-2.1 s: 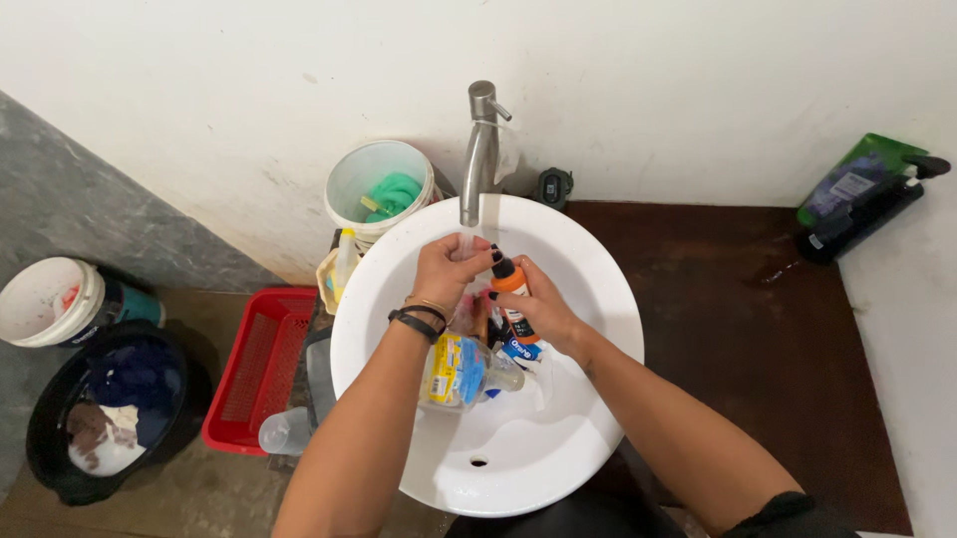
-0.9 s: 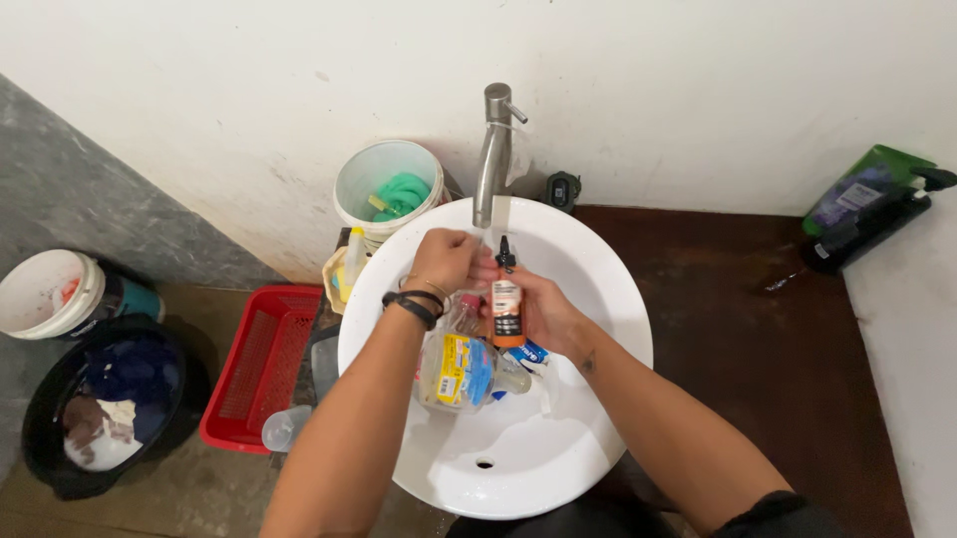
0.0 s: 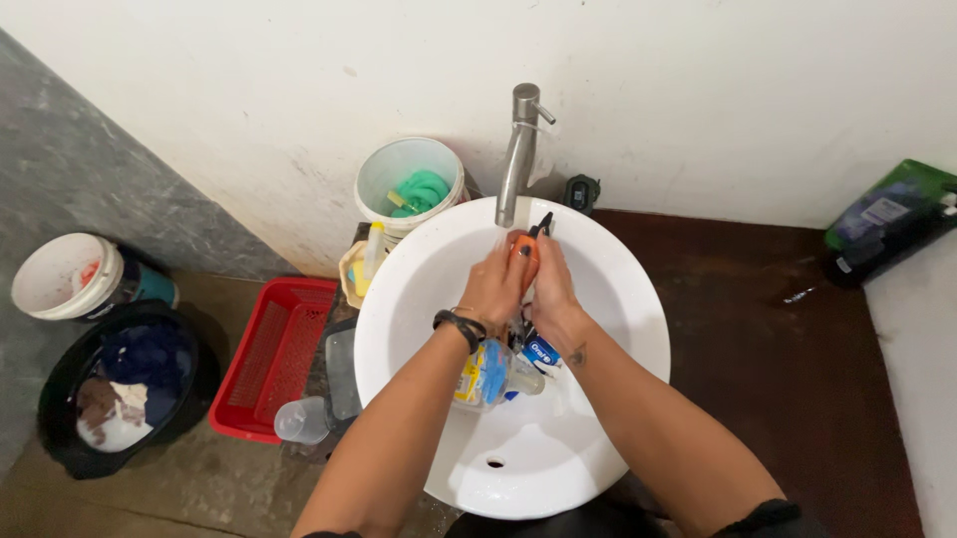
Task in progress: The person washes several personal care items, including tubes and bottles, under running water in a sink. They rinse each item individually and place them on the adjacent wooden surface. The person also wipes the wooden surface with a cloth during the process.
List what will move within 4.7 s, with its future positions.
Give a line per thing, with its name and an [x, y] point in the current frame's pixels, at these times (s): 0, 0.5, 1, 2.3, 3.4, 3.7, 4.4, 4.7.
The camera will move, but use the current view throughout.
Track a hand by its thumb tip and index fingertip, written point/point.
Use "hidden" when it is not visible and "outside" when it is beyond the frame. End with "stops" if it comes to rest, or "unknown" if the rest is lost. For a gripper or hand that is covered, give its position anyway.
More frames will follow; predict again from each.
orange bottle with black nozzle: [525, 254] [513, 271] [483, 288] [520, 303] [498, 262] [489, 265] [487, 268] [484, 260]
left hand: [520, 251]/[516, 250] [508, 258]/[504, 272] [491, 271]/[486, 241] [499, 228]/[510, 249] [482, 237]/[469, 227] [478, 246]/[466, 230] [470, 244]/[455, 239] [456, 235]/[440, 244]
right hand: [544, 235]/[520, 240] [532, 226]/[509, 238] [494, 229]/[481, 239] [525, 253]/[501, 284] [521, 261]/[504, 269] [516, 263]/[500, 272] [518, 270]/[511, 273] [519, 266]/[507, 268]

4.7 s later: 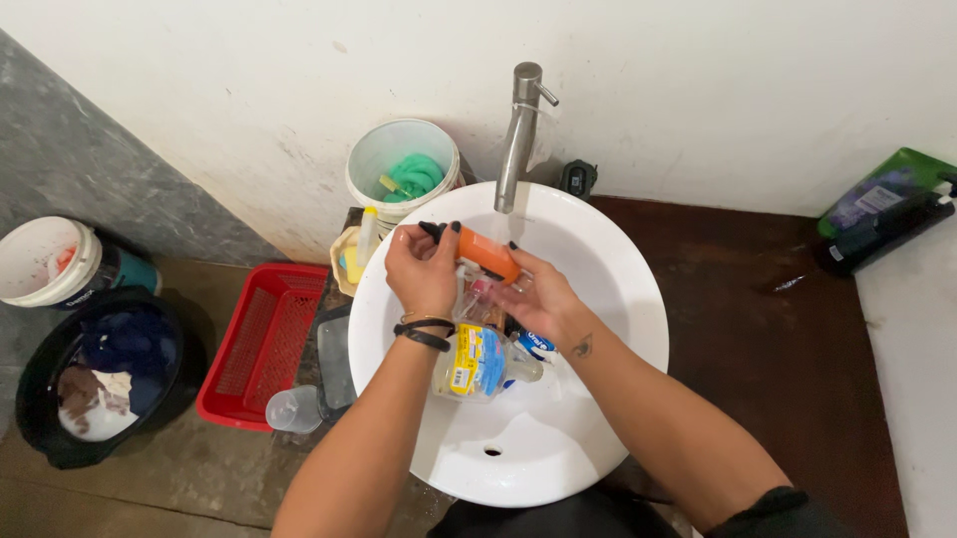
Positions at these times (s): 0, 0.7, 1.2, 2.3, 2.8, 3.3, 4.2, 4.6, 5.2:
orange bottle with black nozzle: [481, 251] [476, 257] [454, 247] [530, 275] [543, 289] [642, 250] [814, 202] [810, 203] [820, 202]
left hand: [454, 225]/[437, 234] [457, 233]/[434, 247] [434, 219]/[410, 236] [517, 255]/[519, 259] [501, 252]/[503, 257] [494, 264]/[478, 254] [416, 342]/[400, 331] [493, 265]/[487, 258] [502, 295]/[476, 297]
right hand: [517, 257]/[504, 259] [509, 258]/[492, 265] [506, 262]/[493, 263] [520, 311]/[540, 271] [534, 310]/[549, 294] [639, 277]/[664, 239] [796, 208]/[822, 203] [793, 206]/[824, 204] [779, 215]/[790, 211]

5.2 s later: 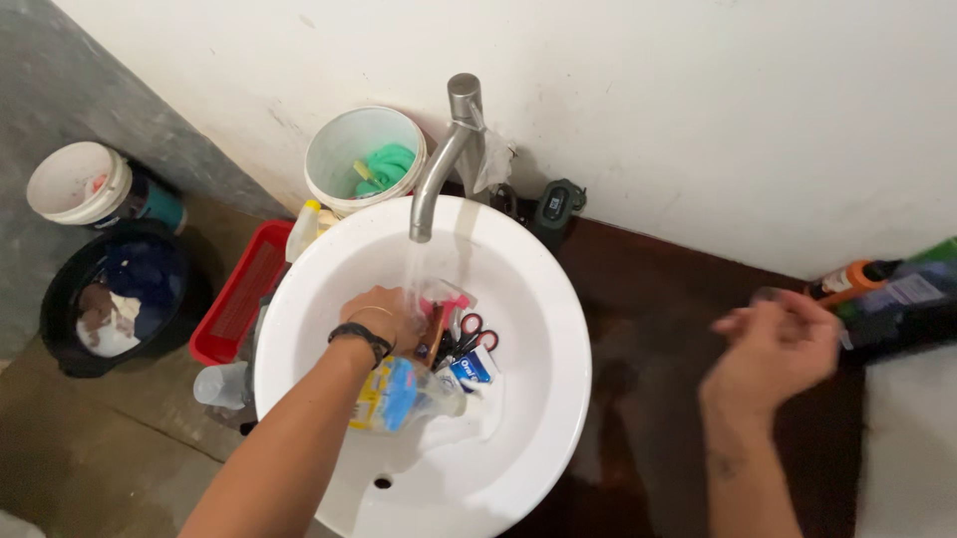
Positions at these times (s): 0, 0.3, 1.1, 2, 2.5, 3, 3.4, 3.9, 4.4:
bronze sunscreen tube: [437, 332] [437, 332] [453, 305] [406, 328] [416, 338] [404, 309] [419, 307] [407, 284] [420, 290]
clear spray bottle with pink trigger: [414, 321] [398, 326] [338, 339] hidden hidden hidden [153, 418] stops
left hand: [427, 322]/[404, 318] [418, 330]/[393, 312] [378, 329]/[362, 296] [398, 287]/[406, 308] [400, 250]/[411, 276] [395, 257]/[387, 255] [423, 265]/[422, 255] [401, 290]/[383, 269] [410, 332]/[403, 278]
right hand: [760, 297]/[775, 294] [476, 347]/[474, 340] [470, 308]/[486, 306] [422, 296]/[414, 304] [413, 300]/[410, 301] [402, 285]/[377, 292] [419, 293]/[411, 300] [432, 278]/[411, 287] [426, 288]/[412, 285]

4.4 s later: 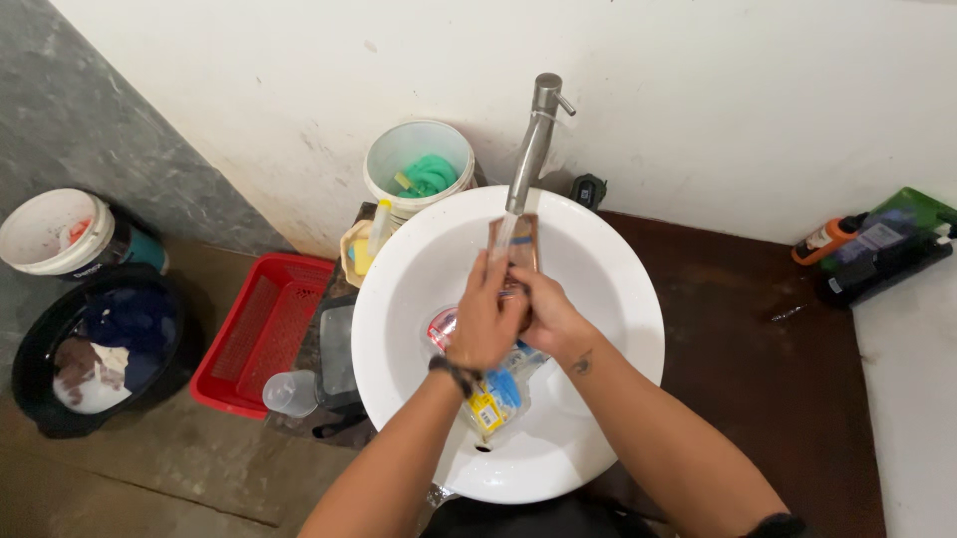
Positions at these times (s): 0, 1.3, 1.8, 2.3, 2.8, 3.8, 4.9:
bronze sunscreen tube: [514, 266] [472, 257] [450, 280] [482, 269] [513, 281] [513, 309] [507, 273]
left hand: [517, 298]/[507, 253] [463, 260]/[456, 253] [447, 288]/[433, 273] [477, 258]/[477, 248] [507, 253]/[500, 253] [491, 242]/[475, 241] [493, 240]/[498, 233]
right hand: [513, 266]/[496, 267] [521, 265]/[504, 265] [498, 249]/[487, 250] [512, 279]/[493, 293] [524, 286]/[511, 278] [525, 277]/[504, 293] [535, 273]/[515, 276]

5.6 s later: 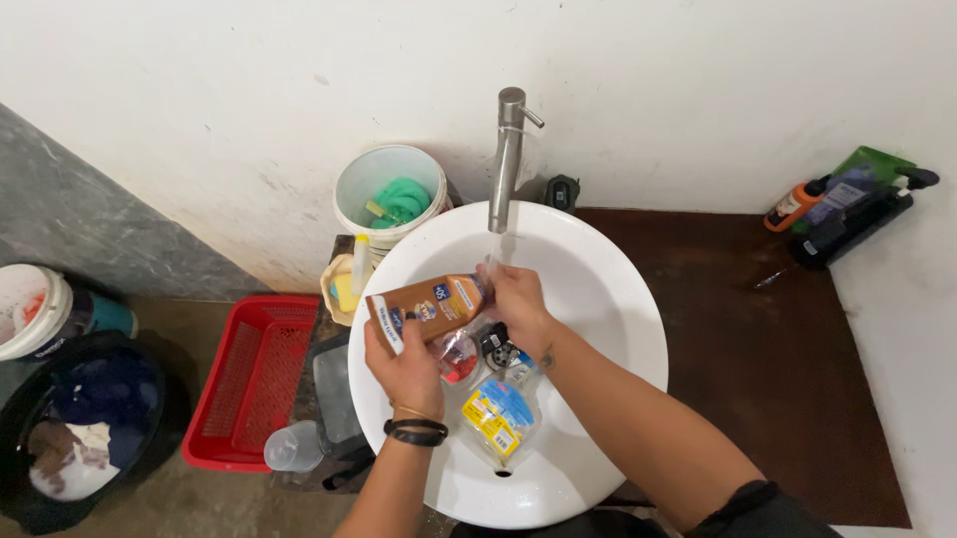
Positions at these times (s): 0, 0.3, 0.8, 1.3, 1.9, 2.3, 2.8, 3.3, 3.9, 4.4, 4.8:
bronze sunscreen tube: [431, 308] [447, 306] [523, 322] [533, 324] [560, 315] [561, 306] [717, 210] [780, 187] [772, 200] [777, 189] [782, 189]
small black tube: [492, 338] [492, 338] [492, 338] [492, 338] [492, 338] [492, 338] [493, 339] [494, 341] [457, 361] [455, 350] [458, 344]
left hand: [413, 318]/[399, 303] [424, 307]/[418, 295] [489, 274]/[492, 274] [489, 283]/[504, 282] [482, 319]/[492, 319] [500, 340]/[510, 317] [508, 324]/[506, 320] [525, 335]/[514, 303] [482, 343]/[459, 327] [473, 330]/[456, 316] [475, 323]/[461, 309]
right hand: [488, 267]/[476, 273] [508, 286]/[505, 290] [527, 310]/[518, 315] [548, 329]/[548, 327] [593, 310]/[596, 302] [601, 311]/[605, 297] [765, 218]/[772, 202] [803, 189]/[812, 177] [790, 200]/[806, 189] [819, 168]/[814, 160] [822, 166]/[813, 158]

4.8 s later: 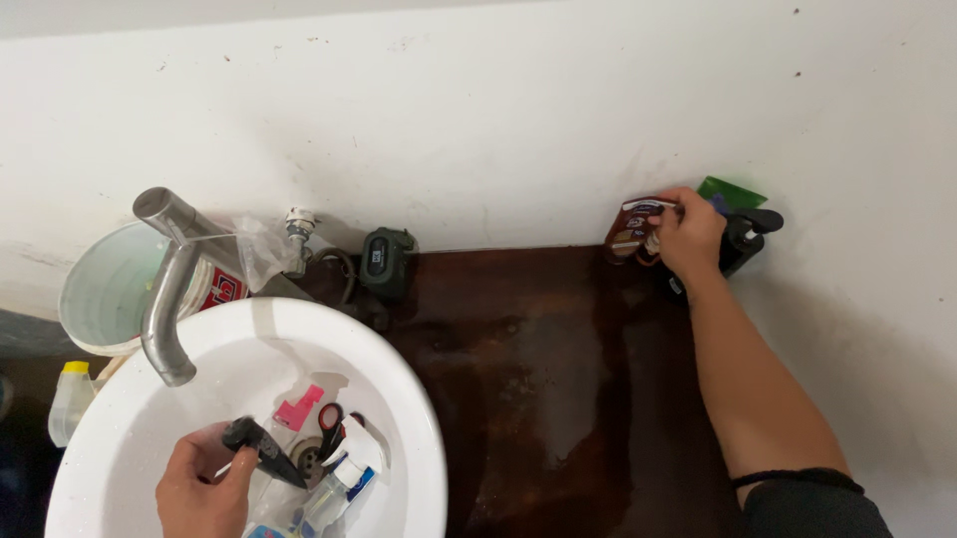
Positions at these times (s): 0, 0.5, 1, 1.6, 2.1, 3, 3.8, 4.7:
bronze sunscreen tube: [637, 229] [637, 227] [623, 243] stops
small black tube: [266, 451] [267, 460] [284, 415] [282, 372] [302, 418] [307, 421] [304, 424] [301, 388]
left hand: [249, 450]/[232, 433] [242, 443]/[240, 425] [265, 408]/[265, 409] [241, 398]/[233, 365] [223, 379]/[236, 366] [230, 403]/[247, 396] [224, 395]/[237, 403] [201, 382]/[225, 391]
right hand: [669, 208]/[660, 198] [673, 213]/[675, 194] [523, 307]/[526, 315] [244, 425]/[243, 439] [236, 478]/[228, 474] [224, 475]/[231, 444] [216, 493]/[228, 434] [300, 418]/[286, 420]

